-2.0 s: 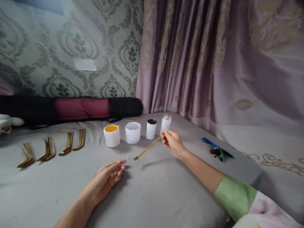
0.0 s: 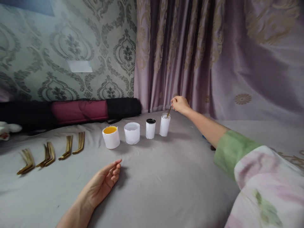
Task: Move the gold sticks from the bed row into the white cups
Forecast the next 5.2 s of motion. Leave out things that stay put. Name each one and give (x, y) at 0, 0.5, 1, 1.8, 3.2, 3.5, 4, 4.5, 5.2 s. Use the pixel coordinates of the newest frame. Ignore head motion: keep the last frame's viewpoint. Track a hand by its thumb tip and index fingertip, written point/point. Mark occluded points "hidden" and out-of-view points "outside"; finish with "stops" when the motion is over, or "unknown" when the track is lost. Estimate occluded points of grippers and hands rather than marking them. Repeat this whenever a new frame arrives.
left hand: (118, 165)/(120, 160) (118, 165)/(121, 160) (118, 165)/(120, 160) (118, 164)/(121, 160) (116, 163)/(119, 160) (114, 163)/(117, 160) (114, 162)/(117, 160) (109, 154)/(110, 154) (79, 148)/(80, 149)
right hand: (173, 100)/(171, 103) (169, 108)/(168, 110) (168, 112)/(168, 113) (169, 111)/(169, 112) (169, 113)/(167, 115) (153, 129)/(153, 132) (129, 154)/(128, 159) (130, 156)/(129, 160) (131, 155)/(129, 161)

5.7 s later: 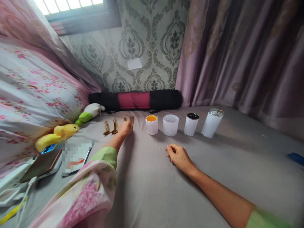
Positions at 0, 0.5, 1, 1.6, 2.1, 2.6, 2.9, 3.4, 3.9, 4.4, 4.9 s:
gold stick: hidden hidden hidden (132, 123) (133, 123) (134, 123) (135, 123) (137, 126) (139, 129) (141, 130) (144, 125)
left hand: (131, 128)/(131, 127) (131, 129)/(132, 128) (131, 128)/(132, 128) (131, 128)/(132, 128) (133, 126)/(132, 125) (136, 125)/(136, 125) (138, 127)/(137, 126) (140, 131)/(140, 129) (143, 135)/(145, 132) (148, 140)/(149, 137) (152, 143)/(153, 140)

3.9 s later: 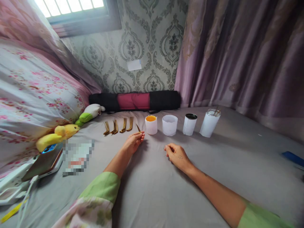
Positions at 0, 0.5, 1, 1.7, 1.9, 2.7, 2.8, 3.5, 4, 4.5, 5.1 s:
gold stick: (139, 129) (141, 129) (144, 125) (162, 127) (167, 133) (173, 139) (173, 140) (174, 140) (174, 140) (174, 141) (171, 144)
left hand: (143, 134)/(144, 132) (148, 139)/(149, 137) (151, 142)/(152, 139) (153, 148)/(157, 143) (153, 149)/(157, 144) (154, 153)/(159, 148) (154, 153)/(159, 148) (156, 150)/(160, 149) (156, 148)/(159, 148) (157, 149)/(160, 150) (158, 152)/(161, 152)
right hand: (167, 147)/(164, 151) (167, 147)/(164, 151) (167, 146)/(164, 150) (167, 145)/(164, 147) (166, 145)/(163, 145) (168, 143)/(164, 144) (168, 143)/(164, 144) (170, 142)/(166, 143) stops

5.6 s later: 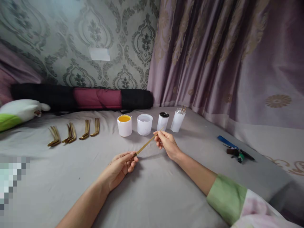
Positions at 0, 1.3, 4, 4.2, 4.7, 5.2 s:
gold stick: (147, 144) (162, 138) hidden (183, 112) stops
right hand: (159, 131)/(155, 134) (178, 122)/(175, 124) unknown

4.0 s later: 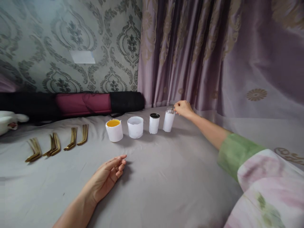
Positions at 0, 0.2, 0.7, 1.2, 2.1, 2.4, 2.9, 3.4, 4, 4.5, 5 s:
left hand: (122, 160)/(126, 156) (123, 160)/(126, 156) (123, 160)/(126, 156) (122, 159)/(126, 155) (122, 159)/(125, 156) (121, 158)/(124, 155) (119, 157)/(122, 155) (117, 156)/(121, 155) (114, 152)/(116, 151) (101, 143)/(99, 144) (88, 141)/(89, 140)

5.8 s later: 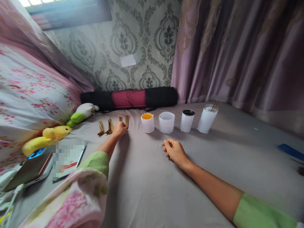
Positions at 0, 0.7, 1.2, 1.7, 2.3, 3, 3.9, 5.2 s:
gold stick: hidden hidden hidden (128, 122) (128, 122) (128, 122) (132, 125) (139, 133)
left hand: (126, 128)/(127, 128) (128, 128)/(127, 127) (126, 128)/(127, 127) (127, 127)/(128, 127) (127, 127)/(128, 126) (129, 125)/(128, 125) (134, 129)/(134, 127) (147, 138)/(148, 137)

